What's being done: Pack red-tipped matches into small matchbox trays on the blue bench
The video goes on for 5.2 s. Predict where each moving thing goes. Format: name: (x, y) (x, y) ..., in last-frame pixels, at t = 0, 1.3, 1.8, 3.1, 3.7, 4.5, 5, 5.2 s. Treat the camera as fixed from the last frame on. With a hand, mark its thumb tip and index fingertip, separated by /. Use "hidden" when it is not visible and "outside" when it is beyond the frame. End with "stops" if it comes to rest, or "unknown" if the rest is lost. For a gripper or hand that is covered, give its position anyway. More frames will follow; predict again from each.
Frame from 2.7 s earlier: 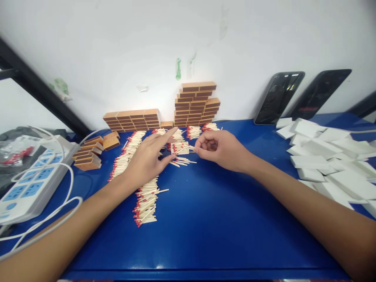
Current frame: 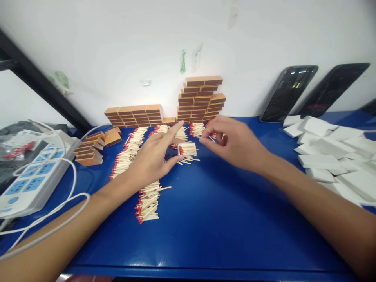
white matchbox tray with matches: (187, 150) (179, 137) (188, 148) (187, 154) (190, 156) (188, 153) (189, 158) (188, 157)
red-tipped match: hidden hidden (202, 184) (202, 184) (202, 184) (202, 186) (191, 156) hidden
left hand: (181, 156)/(186, 121) (175, 146)/(172, 116) (185, 157)/(189, 124) (183, 159)/(190, 131) (186, 162)/(192, 133) (184, 160)/(190, 130) (187, 164)/(192, 134) (187, 164)/(192, 134)
right hand: (203, 140)/(205, 143) (200, 146)/(202, 149) (195, 145)/(195, 148) (198, 155)/(198, 158) (197, 154)/(198, 157) (201, 187)/(205, 186) (189, 157)/(194, 158) (193, 159)/(196, 161)

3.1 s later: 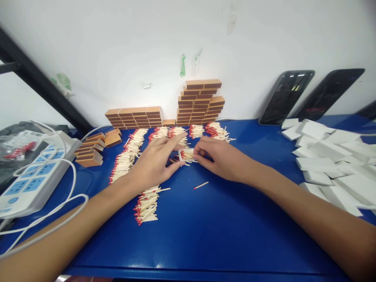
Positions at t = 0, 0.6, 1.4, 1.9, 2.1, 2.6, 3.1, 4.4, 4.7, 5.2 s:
white matchbox tray with matches: (187, 155) (189, 158) (188, 155) (188, 160) (188, 158) (190, 159) (190, 159) (191, 162) stops
red-tipped match: (201, 186) (201, 186) (201, 188) (191, 158) hidden hidden hidden hidden hidden hidden
left hand: (182, 161)/(190, 133) (185, 164)/(191, 135) (184, 162)/(190, 132) (186, 165)/(191, 136) (186, 166)/(192, 136) (186, 166)/(192, 136) (185, 166)/(192, 137) (186, 169)/(194, 146) stops
right hand: (198, 157)/(198, 159) (196, 156)/(197, 158) (200, 188)/(204, 188) (189, 159)/(193, 160) (193, 160)/(195, 163) (197, 156)/(195, 157) (195, 154)/(195, 158) (210, 142)/(205, 143) (207, 144)/(209, 147) (199, 148)/(198, 153)

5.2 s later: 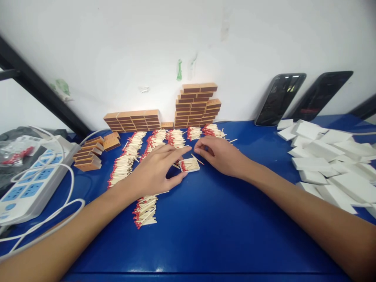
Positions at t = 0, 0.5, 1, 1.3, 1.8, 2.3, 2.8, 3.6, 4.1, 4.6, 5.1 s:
white matchbox tray with matches: (189, 165) (189, 165) (189, 174) (189, 173) (182, 147) (184, 150) (183, 149) (188, 161) stops
red-tipped match: hidden hidden hidden hidden (190, 179) (188, 178) (188, 157) hidden hidden hidden hidden
left hand: (185, 171)/(192, 148) (184, 173)/(192, 149) (184, 177)/(197, 150) (183, 175)/(197, 149) (180, 154)/(181, 128) (182, 156)/(182, 131) (181, 157)/(181, 132) (188, 167)/(191, 142) stops
right hand: (197, 149)/(196, 154) (204, 154)/(204, 156) (197, 164)/(188, 164) (198, 164)/(199, 165) (192, 162)/(199, 164) (187, 184)/(193, 181) (191, 157)/(196, 162) (192, 157)/(191, 161) (193, 154)/(193, 159) (192, 155)/(189, 158) (189, 158)/(192, 158)

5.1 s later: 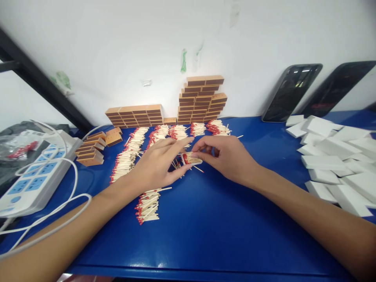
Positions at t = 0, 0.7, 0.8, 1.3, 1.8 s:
left hand: (192, 165)/(194, 139) (191, 168)/(194, 150) (192, 169)/(193, 150) (191, 168)/(194, 149) (190, 167)/(195, 148)
right hand: (192, 154)/(195, 155) (189, 160)/(193, 162) (190, 157)/(194, 160) (187, 165)/(189, 165) (190, 162)/(194, 166)

